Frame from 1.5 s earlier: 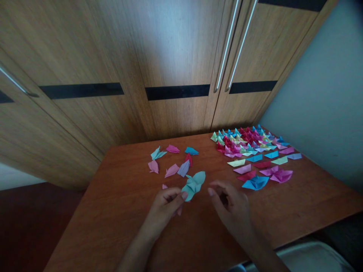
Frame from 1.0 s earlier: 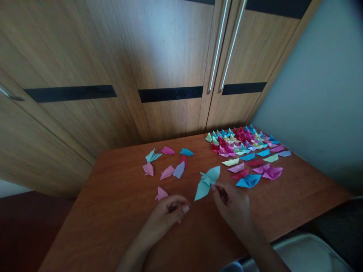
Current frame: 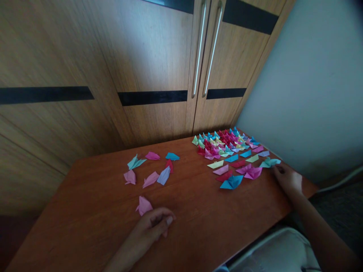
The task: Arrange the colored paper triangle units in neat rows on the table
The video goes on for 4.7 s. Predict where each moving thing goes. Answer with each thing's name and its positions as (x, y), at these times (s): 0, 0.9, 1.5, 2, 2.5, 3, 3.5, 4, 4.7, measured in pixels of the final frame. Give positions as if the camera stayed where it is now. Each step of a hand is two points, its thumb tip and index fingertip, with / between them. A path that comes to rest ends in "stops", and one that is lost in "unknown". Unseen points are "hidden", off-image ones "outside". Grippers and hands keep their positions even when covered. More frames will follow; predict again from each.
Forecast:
pink paper crane: (144, 206) (144, 206) (144, 206) (144, 206) (144, 206) (150, 201) (156, 197) (160, 194) (153, 198)
left hand: (173, 218)/(175, 222) (173, 217)/(175, 223) (173, 217)/(174, 223) (173, 218)/(174, 222) (149, 204)/(152, 197) (153, 202)/(157, 183) (160, 198)/(166, 184) (161, 197)/(162, 184) (155, 191)/(160, 189)
right hand: (274, 168)/(275, 168) (272, 167)/(274, 168) (272, 168)/(273, 168) (273, 167)/(274, 167) (260, 167)/(262, 163) (170, 198)/(164, 194) (163, 197)/(159, 198) (168, 190)/(161, 189) (168, 201)/(159, 188)

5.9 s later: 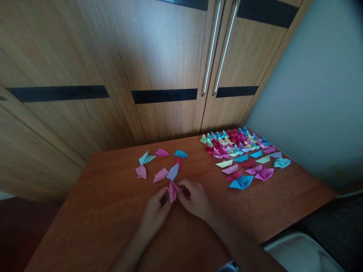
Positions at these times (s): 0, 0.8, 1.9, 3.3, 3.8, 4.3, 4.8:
pink paper crane: (173, 191) (173, 188) (173, 191) (167, 198) (169, 196) (174, 198) (174, 192)
left hand: (175, 198)/(178, 197) (171, 191)/(174, 185) (171, 197)/(176, 197) (158, 200)/(160, 210) (165, 202)/(167, 208) (173, 203)/(173, 212) (168, 197)/(172, 201)
right hand: (180, 191)/(177, 191) (180, 192)/(176, 195) (180, 194)/(174, 196) (185, 192)/(188, 202) (180, 202)/(176, 202) (184, 200)/(179, 203) (184, 188)/(187, 195)

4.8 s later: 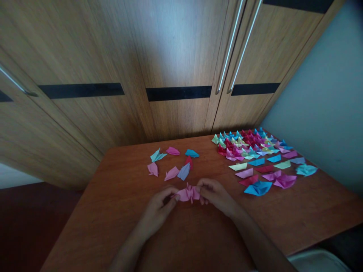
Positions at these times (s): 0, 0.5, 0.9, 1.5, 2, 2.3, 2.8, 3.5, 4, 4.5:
pink paper crane: (189, 194) (188, 195) (188, 199) (188, 198) (188, 201) (188, 206) (189, 206) (189, 203) (187, 201) (188, 198)
left hand: (180, 196)/(183, 201) (182, 196)/(182, 205) (182, 192)/(177, 206) (181, 192)/(178, 205) (185, 195)/(178, 212) (186, 199)/(176, 213) (188, 203)/(182, 216) (177, 203)/(174, 214) (177, 203)/(176, 213) (178, 201)/(178, 209)
right hand: (196, 188)/(198, 196) (193, 191)/(195, 199) (193, 189)/(198, 200) (192, 190)/(197, 204) (193, 189)/(201, 203) (190, 193)/(202, 204) (191, 195)/(198, 208) (199, 188)/(204, 203) (200, 188)/(204, 201) (199, 186)/(205, 196)

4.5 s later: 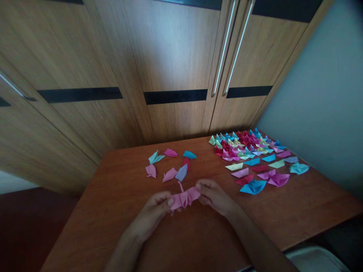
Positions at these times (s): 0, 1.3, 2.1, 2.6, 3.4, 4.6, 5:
pink paper crane: (185, 198) (221, 186) (321, 181) (316, 171) (315, 172) (326, 169) (322, 163)
left hand: (175, 201)/(176, 209) (187, 205)/(187, 208) (187, 201)/(188, 207) (186, 200)/(187, 206) stops
right hand: (196, 186)/(202, 196) (230, 192)/(229, 189) (325, 188)/(327, 189) (319, 178)/(323, 179) (322, 176)/(325, 173) (329, 174)/(332, 175) (330, 167)/(332, 169)

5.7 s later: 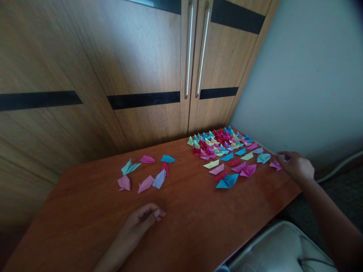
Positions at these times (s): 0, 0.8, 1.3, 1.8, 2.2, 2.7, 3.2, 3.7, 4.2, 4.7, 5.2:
pink paper crane: (276, 164) (276, 164) (276, 164) (277, 164) (271, 156) stops
lavender paper crane: (159, 179) (159, 179) (159, 179) (159, 179) (159, 179) (159, 179) (159, 179) (159, 179) (159, 179) (157, 188) (160, 191)
left hand: (161, 211)/(163, 217) (161, 210)/(164, 216) (160, 210)/(164, 217) (160, 210)/(163, 216) (161, 209)/(163, 216) (160, 209)/(163, 217) (160, 209)/(163, 216) (161, 209)/(163, 216) (136, 198)/(135, 192) (153, 202)/(156, 191) (155, 206)/(161, 197)
right hand: (277, 157)/(280, 155) (266, 159)/(266, 160) (277, 158)/(278, 158) (282, 164)/(283, 165) (276, 157)/(276, 155) (272, 156)/(272, 155) (272, 157)/(273, 154) (273, 152)/(271, 149) (170, 190)/(166, 184) (164, 181)/(162, 178) (166, 184)/(163, 181)

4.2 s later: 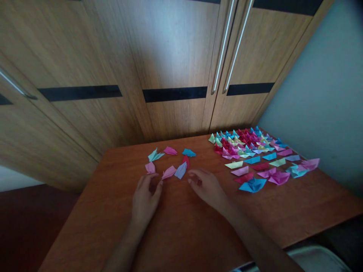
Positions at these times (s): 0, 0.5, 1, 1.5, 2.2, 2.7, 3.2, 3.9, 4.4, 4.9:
lavender paper crane: (181, 171) (179, 176) (181, 180) (181, 185) (178, 177) (182, 181) (181, 183) (181, 188) (180, 183) (180, 184)
left hand: (162, 182)/(160, 176) (175, 188)/(179, 179) (177, 192)/(182, 185) (178, 191)/(181, 186) (181, 183)/(178, 167) (183, 186)/(182, 171) (181, 189)/(188, 177) (176, 187)/(177, 194) stops
right hand: (192, 180)/(188, 174) (185, 172)/(184, 168) (187, 175)/(184, 171) (187, 182)/(182, 181) (188, 182)/(183, 178) (190, 182)/(184, 179) (188, 184)/(182, 180) (185, 188)/(183, 190) (185, 180)/(185, 186) (189, 177)/(188, 183)

